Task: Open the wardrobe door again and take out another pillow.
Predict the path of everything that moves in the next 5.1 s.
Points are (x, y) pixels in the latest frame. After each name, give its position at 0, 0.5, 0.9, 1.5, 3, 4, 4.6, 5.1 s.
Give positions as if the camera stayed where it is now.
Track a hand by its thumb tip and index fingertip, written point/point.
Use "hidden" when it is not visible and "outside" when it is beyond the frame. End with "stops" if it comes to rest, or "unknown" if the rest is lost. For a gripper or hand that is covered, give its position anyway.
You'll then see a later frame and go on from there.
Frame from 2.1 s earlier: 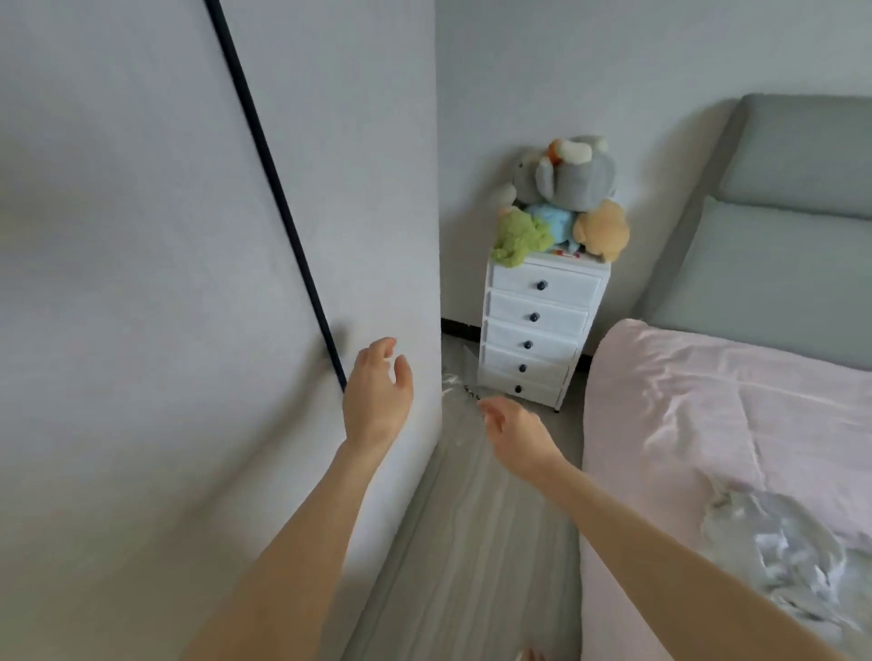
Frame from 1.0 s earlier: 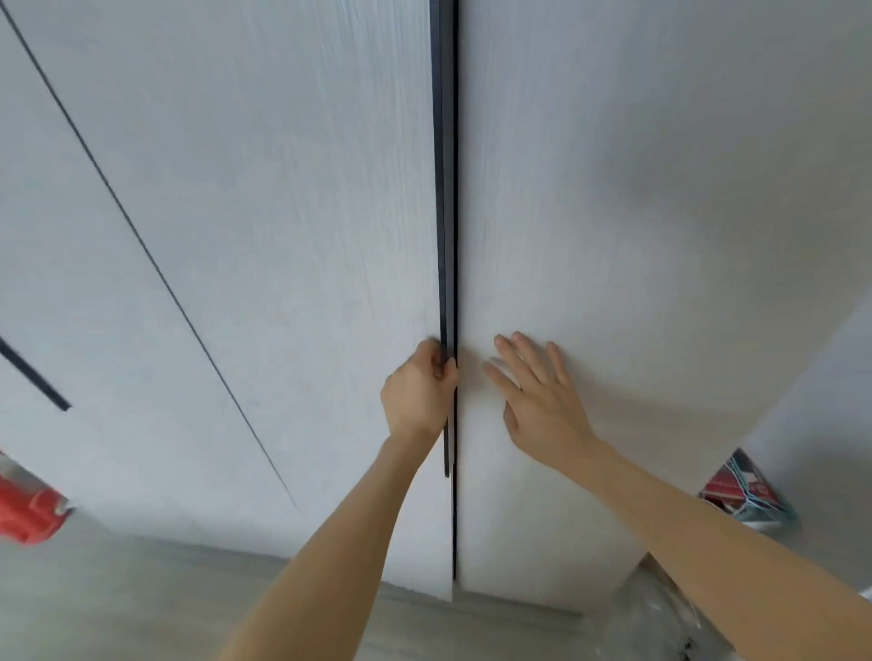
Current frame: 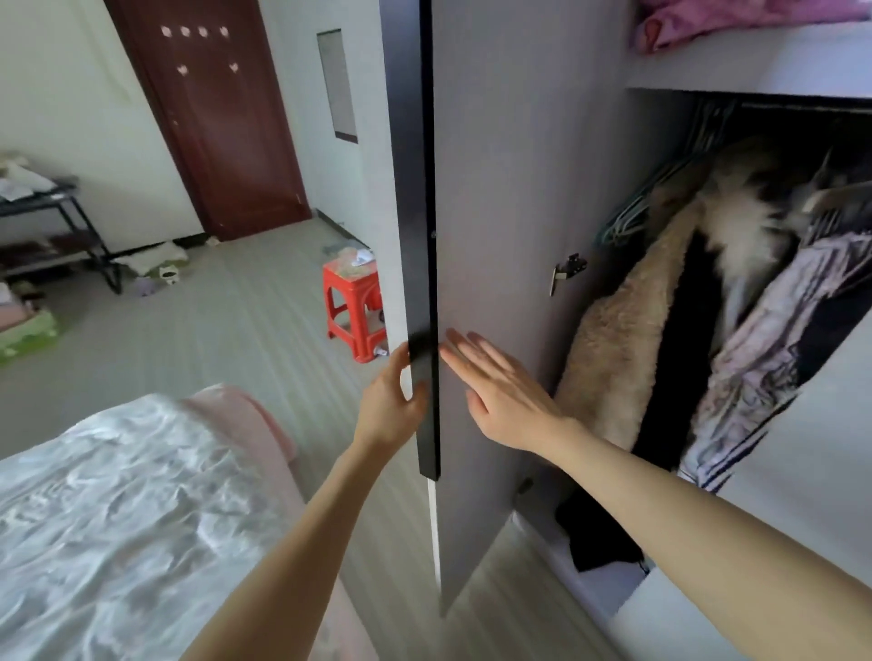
wardrobe door with long black handle: (501, 273) (429, 251) (451, 243) (441, 235) outside stops
plain grey wardrobe door: (804, 477) (804, 477) (804, 477) (804, 477) outside outside hidden hidden
left hand: (420, 381)/(419, 340) (375, 371)/(327, 330) (358, 297)/(330, 258) (348, 283)/(341, 273) (742, 368)/(753, 341) outside outside outside
right hand: (468, 385)/(444, 339) (494, 365)/(475, 335) (493, 362)/(478, 331) (481, 354)/(467, 327) (828, 329)/(832, 337) outside unknown

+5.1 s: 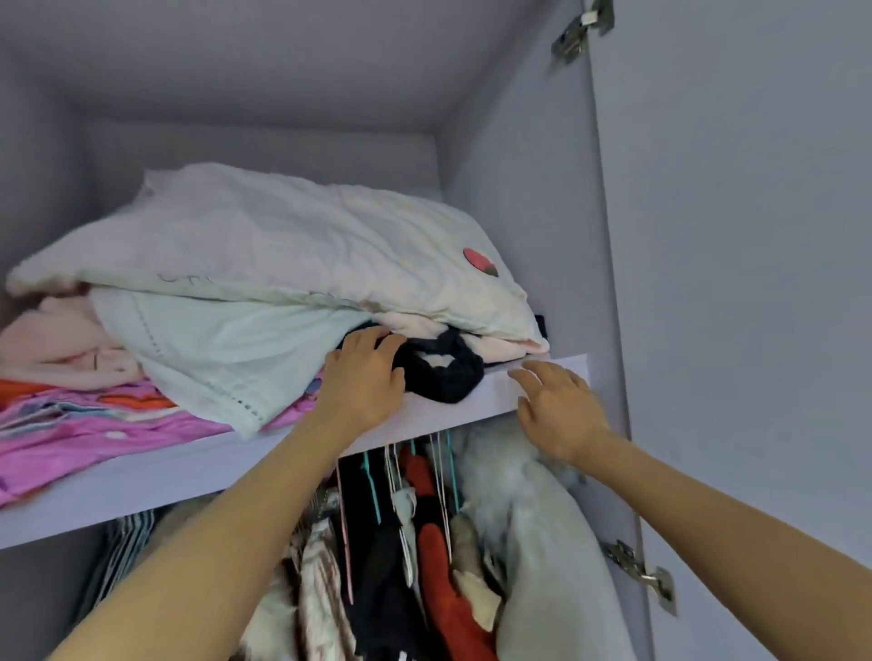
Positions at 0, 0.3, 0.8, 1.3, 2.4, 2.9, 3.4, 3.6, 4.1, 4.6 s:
pale pink pillow with strawberry patch: (300, 252) (300, 252) (325, 201) (355, 270) (346, 333) (365, 365) (467, 648) outside hidden hidden
left hand: (397, 365)/(401, 330) (323, 284)/(329, 232) (279, 179)/(297, 167) (317, 295)/(323, 268) (326, 262)/(295, 223) (336, 286)/(308, 241) (395, 542)/(304, 475) outside unknown
right hand: (521, 397)/(510, 365) (414, 295)/(419, 245) (404, 227)/(399, 214) (454, 287)/(440, 279) (344, 239)/(354, 186) (367, 266)/(387, 250) (420, 506)/(431, 493) outside unknown

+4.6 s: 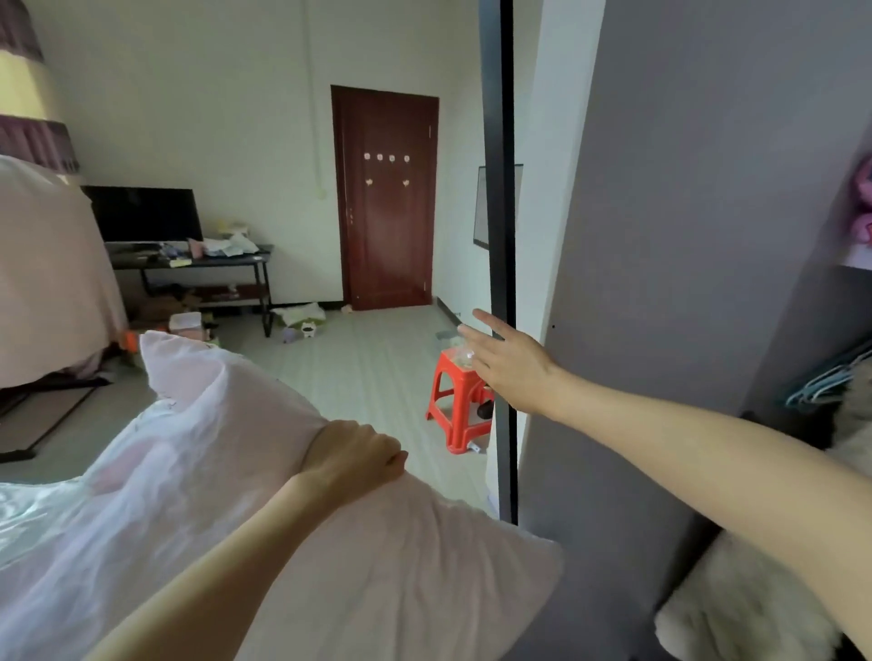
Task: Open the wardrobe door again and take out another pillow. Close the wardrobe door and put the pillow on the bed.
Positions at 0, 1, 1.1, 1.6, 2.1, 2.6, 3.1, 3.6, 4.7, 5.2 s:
wardrobe door with long black handle: (674, 286) (683, 281) (676, 296) (792, 326) outside outside outside (834, 281) stops
pale pink pillow with strawberry patch: (272, 532) (348, 527) (327, 551) (380, 645) outside (775, 566) (783, 530) (779, 582) (851, 614) (718, 477)
left hand: (397, 439)/(366, 459) (394, 424)/(362, 436) (388, 446)/(354, 462) (485, 528)/(455, 524) (784, 517)/(693, 524) (848, 525)/(827, 510) outside outside outside outside/(871, 509)
right hand: (504, 376)/(484, 350) (522, 357)/(533, 341) (525, 366)/(535, 351) (730, 479)/(766, 485) outside outside outside unknown

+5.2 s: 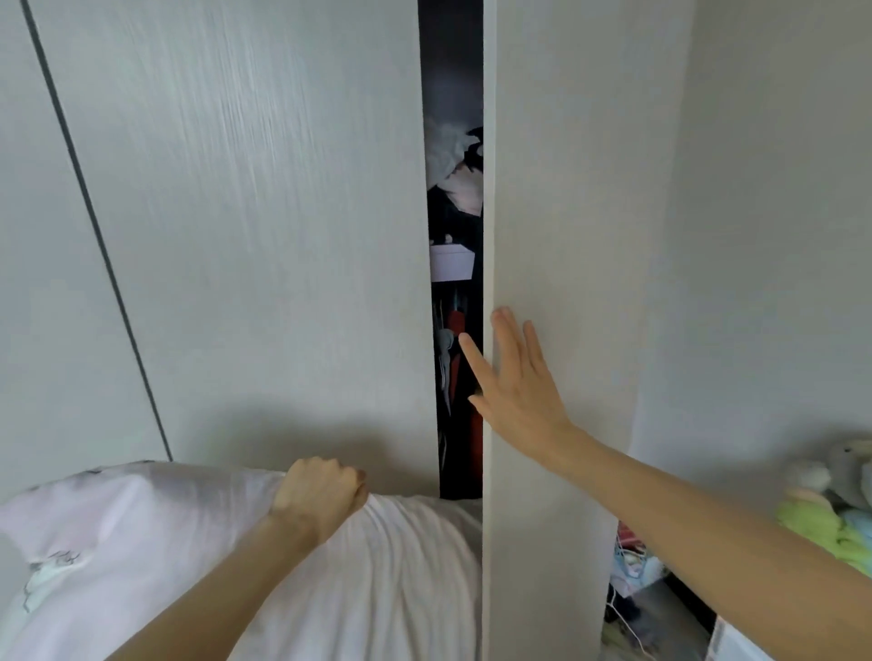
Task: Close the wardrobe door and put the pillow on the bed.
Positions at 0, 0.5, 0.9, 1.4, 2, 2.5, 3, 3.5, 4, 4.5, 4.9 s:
plain grey wardrobe door: (572, 293) (533, 298) (537, 350) (516, 330) (503, 368) (503, 368) (503, 368) hidden hidden hidden hidden
pale pink pillow with strawberry patch: (259, 572) (226, 613) outside outside outside (487, 660) (763, 593) outside outside hidden hidden
left hand: (364, 473)/(346, 481) (309, 494)/(290, 501) (224, 560)/(197, 578) (212, 572)/(192, 577) (334, 542)/(313, 556) (571, 555)/(547, 570) (837, 520)/(795, 508) outside outside outside outside
right hand: (483, 398)/(475, 335) (448, 375)/(442, 317) (452, 381)/(440, 325) (430, 362)/(424, 306) (430, 469)/(416, 442) (614, 650)/(608, 585) outside outside unknown

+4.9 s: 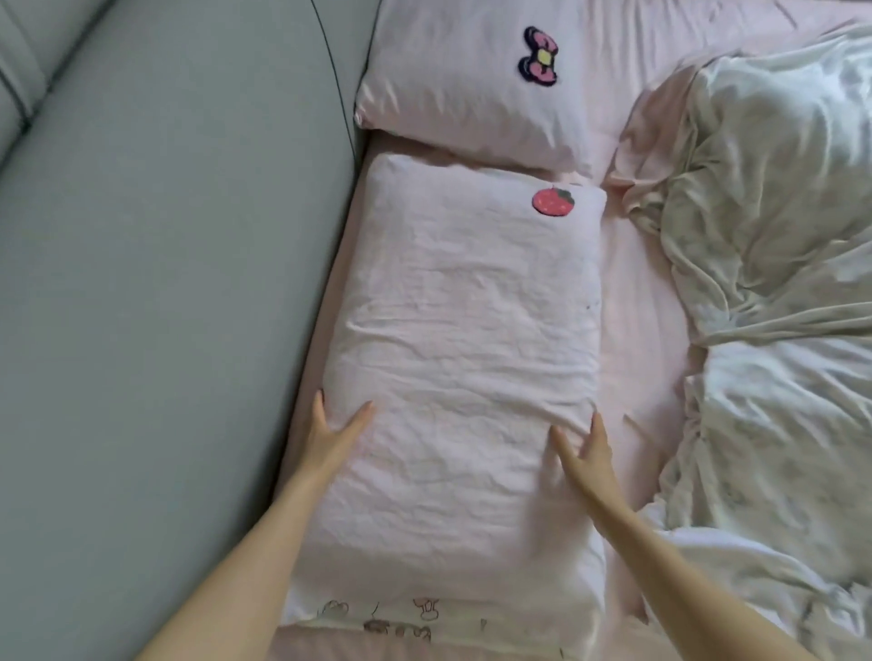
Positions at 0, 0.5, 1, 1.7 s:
pale pink pillow with strawberry patch: (463, 388) (487, 375) (466, 411) (447, 420)
left hand: (373, 404)/(320, 389) (373, 390)/(345, 393) (346, 460)/(318, 467) (405, 482)/(368, 420)
right hand: (551, 427)/(589, 405) (617, 355)/(619, 363) (557, 494)/(580, 466) (487, 481)/(510, 423)

